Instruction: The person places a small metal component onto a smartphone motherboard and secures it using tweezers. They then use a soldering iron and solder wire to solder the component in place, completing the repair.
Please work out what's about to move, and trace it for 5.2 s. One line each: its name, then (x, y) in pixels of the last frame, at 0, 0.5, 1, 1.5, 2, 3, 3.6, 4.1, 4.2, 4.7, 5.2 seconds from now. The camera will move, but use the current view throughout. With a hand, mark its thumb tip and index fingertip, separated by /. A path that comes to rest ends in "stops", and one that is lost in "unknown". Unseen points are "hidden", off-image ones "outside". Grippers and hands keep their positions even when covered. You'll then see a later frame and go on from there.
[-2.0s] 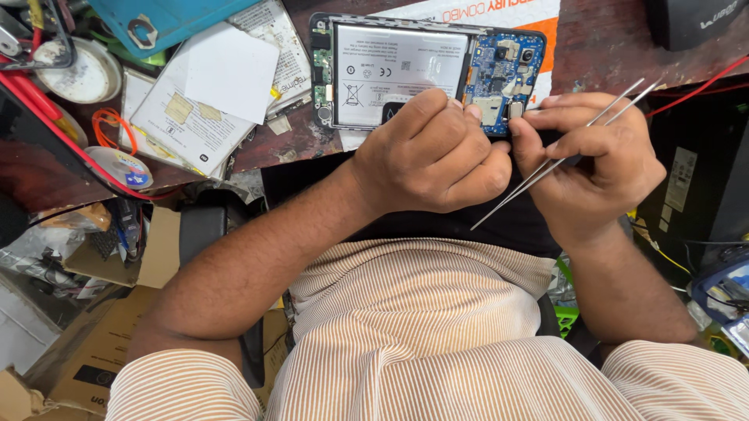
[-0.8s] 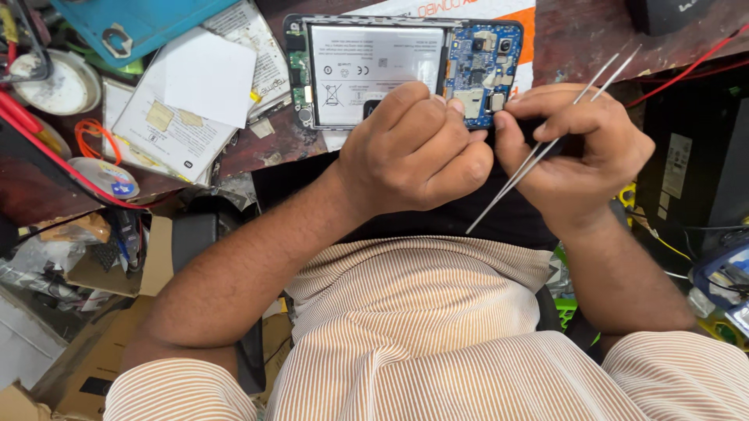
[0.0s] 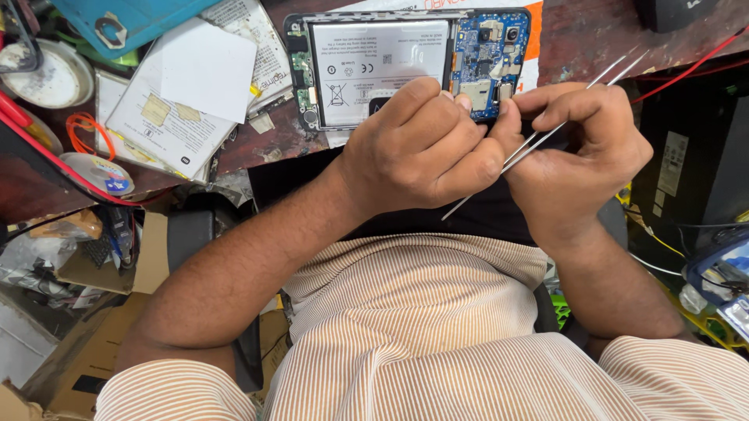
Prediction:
metal curved-tip tweezers: (541, 137) (548, 135) (564, 123) (568, 122) (572, 117) (566, 120) (563, 124) (570, 125) (568, 125) (564, 121) (631, 128)
left hand: (484, 115)/(496, 123) (477, 114)/(465, 145) (469, 112)/(459, 147) (476, 113)/(462, 149) (467, 117)/(462, 149) (467, 117)/(465, 149) (473, 121)/(465, 150) (475, 123)/(465, 149) (474, 124)/(466, 148) (470, 116)/(466, 148) (468, 112)/(506, 112)
right hand: (503, 101)/(548, 122) (504, 101)/(543, 124) (503, 97)/(550, 120) (500, 107)/(552, 118) (506, 104)/(556, 115) (511, 108)/(571, 108) (504, 104)/(553, 115) (509, 108)/(570, 107) (509, 108)/(565, 112) (503, 101)/(549, 110) (571, 129)/(629, 87)

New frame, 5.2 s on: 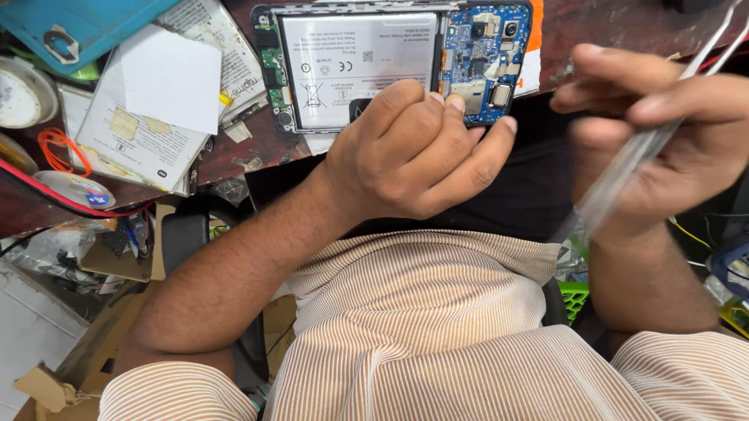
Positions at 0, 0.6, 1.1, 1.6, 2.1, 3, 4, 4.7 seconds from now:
metal curved-tip tweezers: (650, 134) (658, 88) (656, 91) (644, 153) (620, 171) (611, 174) (609, 173) (611, 128)
left hand: (463, 114)/(504, 114) (452, 100)/(493, 94) (453, 101)/(493, 95) (455, 106)/(492, 95) (459, 109)/(499, 93) (464, 106)/(497, 94) (468, 115)/(493, 98) (480, 121)/(500, 97)
right hand: (578, 136)/(650, 83) (621, 99)/(650, 58) (620, 92)/(640, 62) (584, 148)/(636, 113) (547, 130)/(602, 137) (541, 136)/(596, 144) (535, 138)/(591, 138) (556, 102)/(568, 99)

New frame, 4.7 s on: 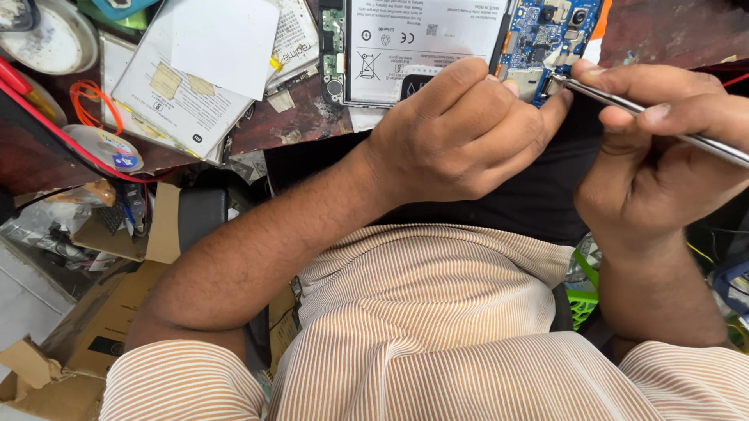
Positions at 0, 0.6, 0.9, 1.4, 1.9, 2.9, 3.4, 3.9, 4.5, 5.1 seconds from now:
metal curved-tip tweezers: (667, 125) (675, 133) (677, 135) (683, 158) (729, 66) (721, 122) (695, 117) (602, 160) (595, 173) (618, 144)
left hand: (529, 111)/(554, 87) (523, 104)/(549, 78) (522, 106)/(548, 80) (518, 102)/(558, 80) (514, 102)/(554, 81) (509, 128)/(531, 27) (498, 134)/outside (500, 130)/outside (495, 133)/outside (504, 128)/outside
right hand: (612, 95)/(623, 94) (606, 102)/(647, 104) (613, 111)/(655, 108) (665, 121)/(698, 102) (745, 76)/(688, 80) (659, 119)/(681, 97) (618, 120)/(639, 101) (562, 130)/(581, 124) (555, 126)/(580, 130) (563, 115)/(585, 115)

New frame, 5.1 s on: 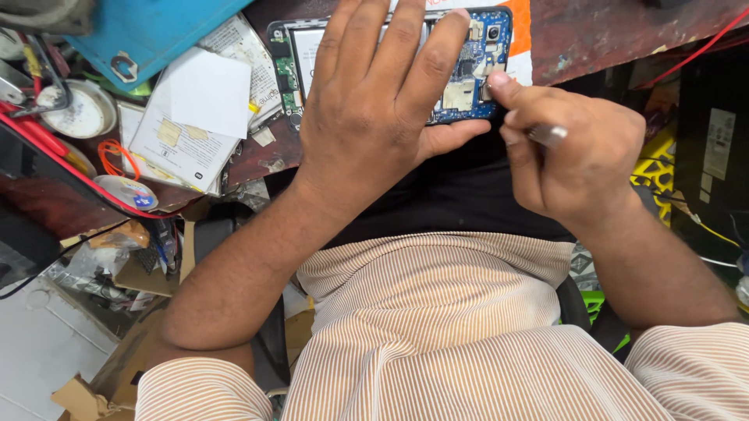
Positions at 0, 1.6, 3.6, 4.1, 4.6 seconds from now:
metal curved-tip tweezers: (548, 136) (618, 45) outside stops
small silver metal component: (488, 90) (506, 73) stops
soldering iron with dark gray handle: hidden hidden hidden (623, 127) (631, 142)
left hand: (461, 134)/(450, 23) (469, 77)/(472, 69) (481, 79)/(471, 58) (484, 54)/(472, 31) (482, 56)/(470, 33)
right hand: (505, 116)/(518, 114) (584, 70)/(605, 22) unknown

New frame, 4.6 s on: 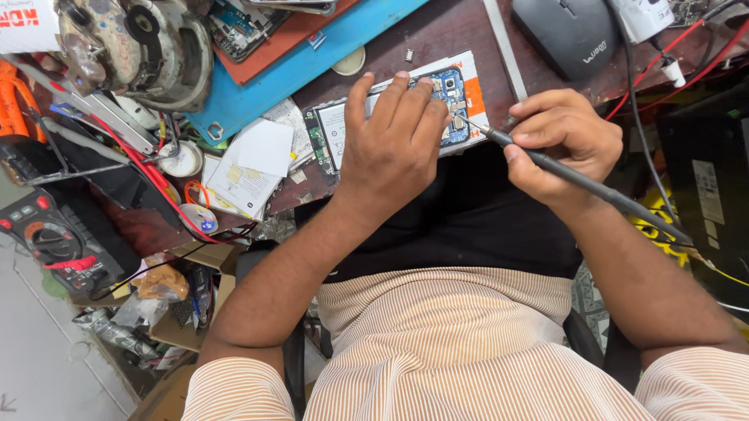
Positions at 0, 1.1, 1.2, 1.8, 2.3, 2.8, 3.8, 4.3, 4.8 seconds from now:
soldering iron with dark gray handle: (568, 173) (599, 160) (603, 155) (586, 158) (590, 155) (573, 163) (588, 157) stops
left hand: (447, 118)/(437, 104) (441, 118)/(430, 114) (436, 113)/(425, 108) (224, 72)/(219, 69) (455, 157)/(442, 140) (453, 135)/(445, 127) (457, 132)/(450, 126) (463, 126)/(452, 128) (461, 122)/(447, 128)
right hand: (507, 144)/(524, 137) (540, 135)/(553, 129) (547, 132)/(560, 126) (535, 127)/(550, 128) (547, 122)/(566, 111) (521, 137)/(535, 124) (539, 132)/(561, 121) (537, 131)/(558, 122) (532, 131)/(553, 121)

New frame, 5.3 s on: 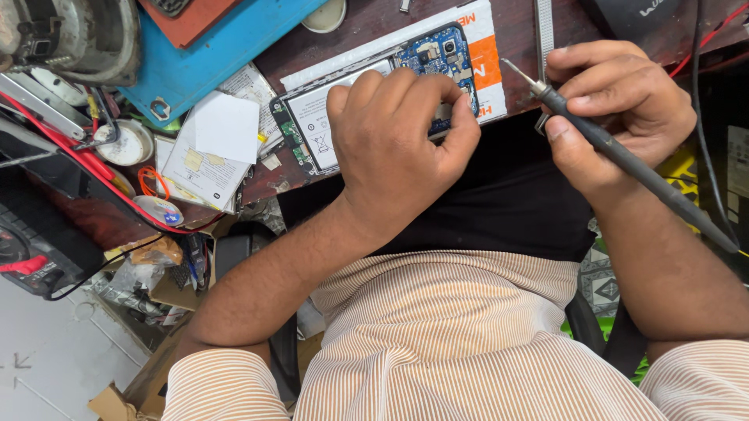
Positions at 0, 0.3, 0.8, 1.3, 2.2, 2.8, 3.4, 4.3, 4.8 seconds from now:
right hand: (555, 114)/(585, 101) (553, 120)/(579, 103) (548, 113)/(575, 106) (545, 111)/(580, 123) stops

